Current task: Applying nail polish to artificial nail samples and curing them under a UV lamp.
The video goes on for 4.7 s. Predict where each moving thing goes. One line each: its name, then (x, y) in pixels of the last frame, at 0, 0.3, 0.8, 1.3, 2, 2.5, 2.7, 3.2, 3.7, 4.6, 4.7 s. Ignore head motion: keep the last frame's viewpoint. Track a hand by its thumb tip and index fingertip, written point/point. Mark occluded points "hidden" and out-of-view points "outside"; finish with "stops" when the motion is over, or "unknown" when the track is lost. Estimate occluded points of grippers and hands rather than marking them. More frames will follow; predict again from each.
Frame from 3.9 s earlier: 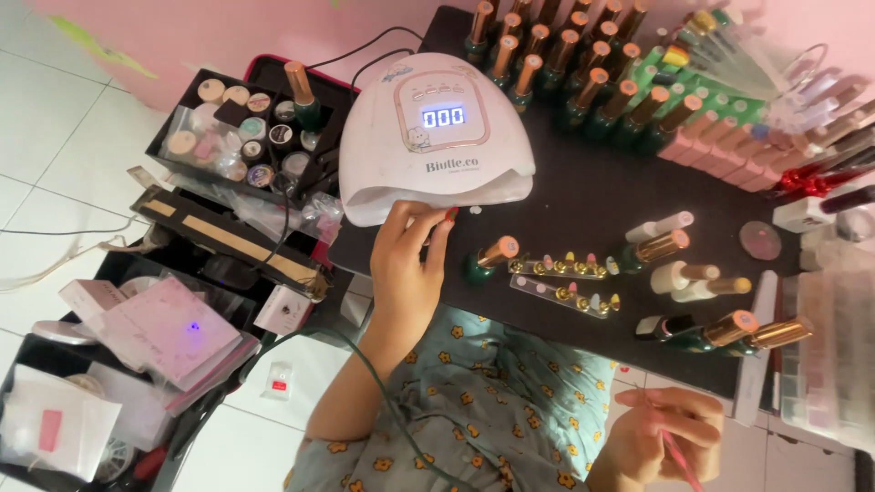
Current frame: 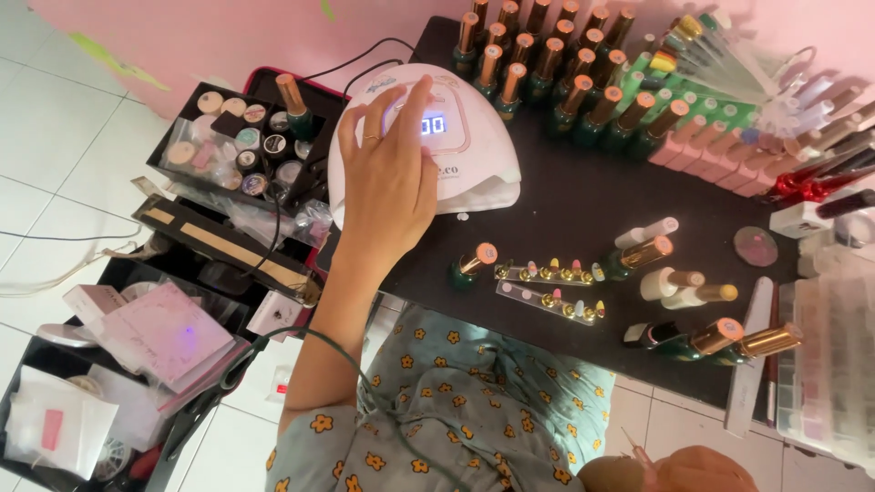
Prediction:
pink dotting tool: (648, 471) (638, 467) (633, 461) (636, 462) (637, 461) (643, 466) (643, 465) (644, 464) (646, 463) (661, 473) (654, 463)
teal artificial nail on gold stand: hidden hidden hidden hidden (384, 206) (524, 304) (524, 291) (524, 295) (523, 306) (501, 289) (503, 294)
left hand: (424, 153)/(430, 81) (420, 156)/(430, 90) (397, 245)/(401, 231) (414, 228)/(400, 205) (410, 249)/(398, 211) (520, 339)/(532, 307) (521, 330)/(530, 293) (520, 332)/(530, 299) (516, 335)/(525, 301) (500, 330)/(507, 307) (500, 340)/(503, 319)
right hand: (649, 451)/(656, 446) (652, 490)/(655, 484) (668, 489)/(662, 479) outside/(661, 483) outside/(662, 487) outside/(666, 489) outside/(664, 488) outside/(665, 482) (637, 484)/(659, 472) (683, 485)/(685, 470) (679, 481)/(678, 458)

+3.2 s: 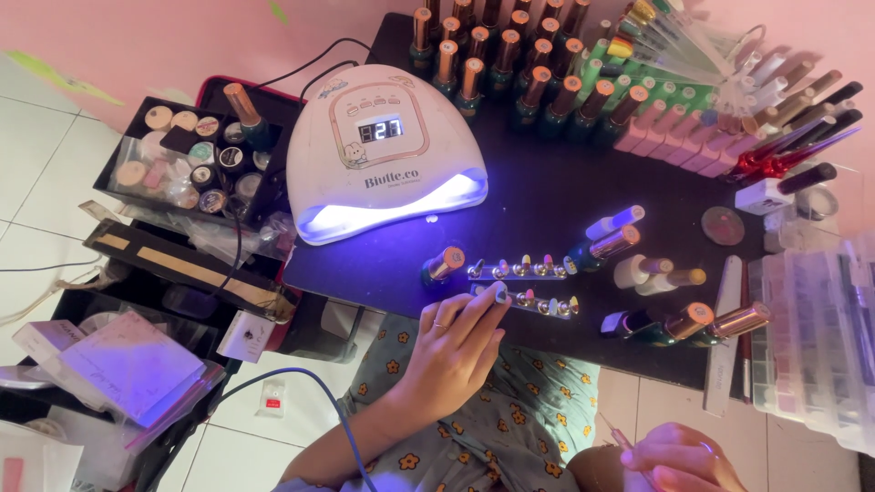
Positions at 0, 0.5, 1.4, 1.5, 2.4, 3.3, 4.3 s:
pink dotting tool: (632, 452) (634, 451) (648, 461) (640, 452) (602, 434) (807, 410) (750, 373)
teal artificial nail on gold stand: (500, 294) (500, 305) (477, 290) stops
left hand: (498, 332)/(504, 298) (494, 336)/(500, 301) (478, 332)/(482, 309) (480, 342)/(480, 321) (521, 392)/(511, 390) (471, 448)/(492, 400) (506, 404)/(501, 375)
right hand: (643, 485)/(652, 470) (628, 472)/(646, 460) (670, 471)/(671, 455) (665, 468)/(663, 444) (556, 434)/(554, 422) (765, 364)/(787, 363) (697, 341)/(737, 318)

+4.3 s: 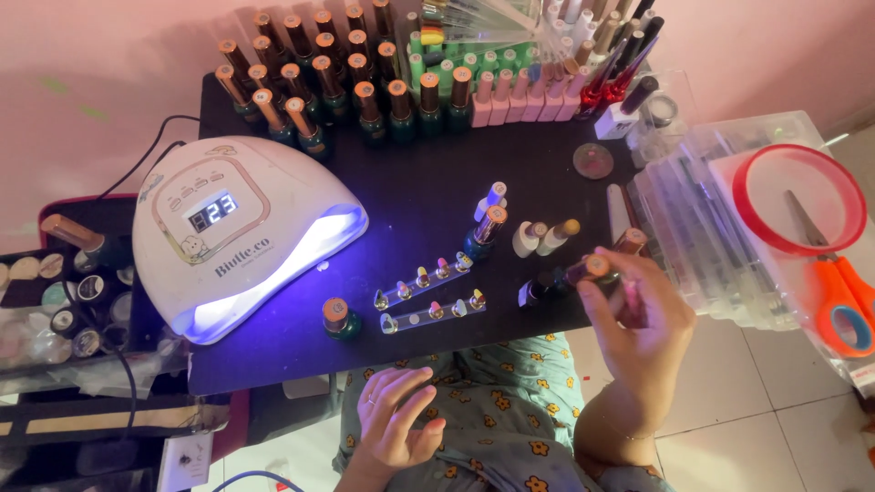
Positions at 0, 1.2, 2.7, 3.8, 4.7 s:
pink dotting tool: (633, 299) (604, 327) (600, 389) (590, 415) (593, 415)
pale blue artificial nail on gold stand: (459, 307) (459, 307) (474, 338) (481, 367) (480, 368)
black nail polish brush cap: (539, 290) (569, 287) (563, 348) (544, 371) (546, 370)
left hand: (445, 415)/(431, 389) (491, 364)/(465, 316) (485, 370)/(476, 334) (486, 396)/(479, 364) (487, 397)/(482, 365)
right hand: (585, 286)/(606, 254) (565, 290)/(585, 276) (562, 355)/(580, 339) (546, 385)/(565, 371) (549, 386)/(568, 373)

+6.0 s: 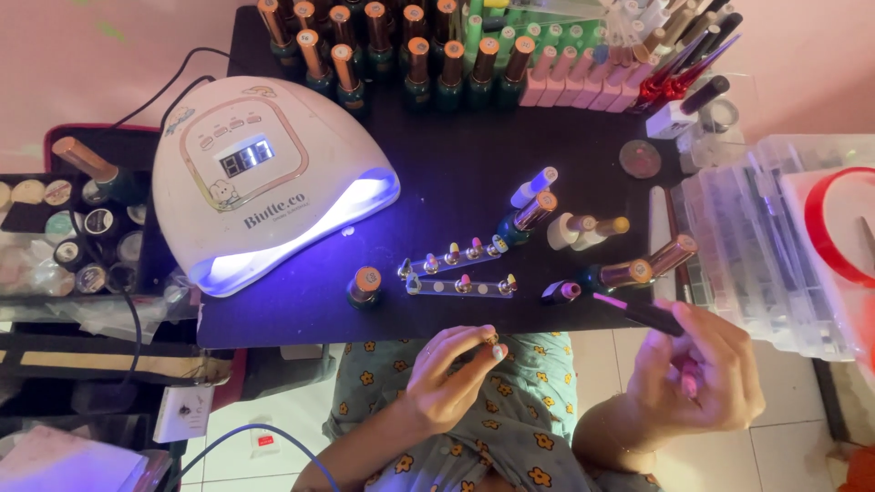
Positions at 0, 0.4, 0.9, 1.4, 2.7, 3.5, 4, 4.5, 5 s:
pink dotting tool: (688, 379) (650, 366) (637, 364) (615, 379) (570, 387) stops
pale blue artificial nail on gold stand: (498, 351) (502, 341) (496, 327) (492, 335) (493, 353) stops
black nail polish brush cap: (654, 317) (620, 310) (570, 301) stops
left hand: (502, 353)/(501, 347) (494, 334)/(492, 329) (491, 333)/(491, 324) (490, 332)/(486, 329) (481, 355)/(485, 336) stops
right hand: (666, 320)/(687, 307) (624, 309)/(640, 293) (617, 316)/(641, 298) (570, 370)/(560, 379) (509, 377)/(523, 365) stops

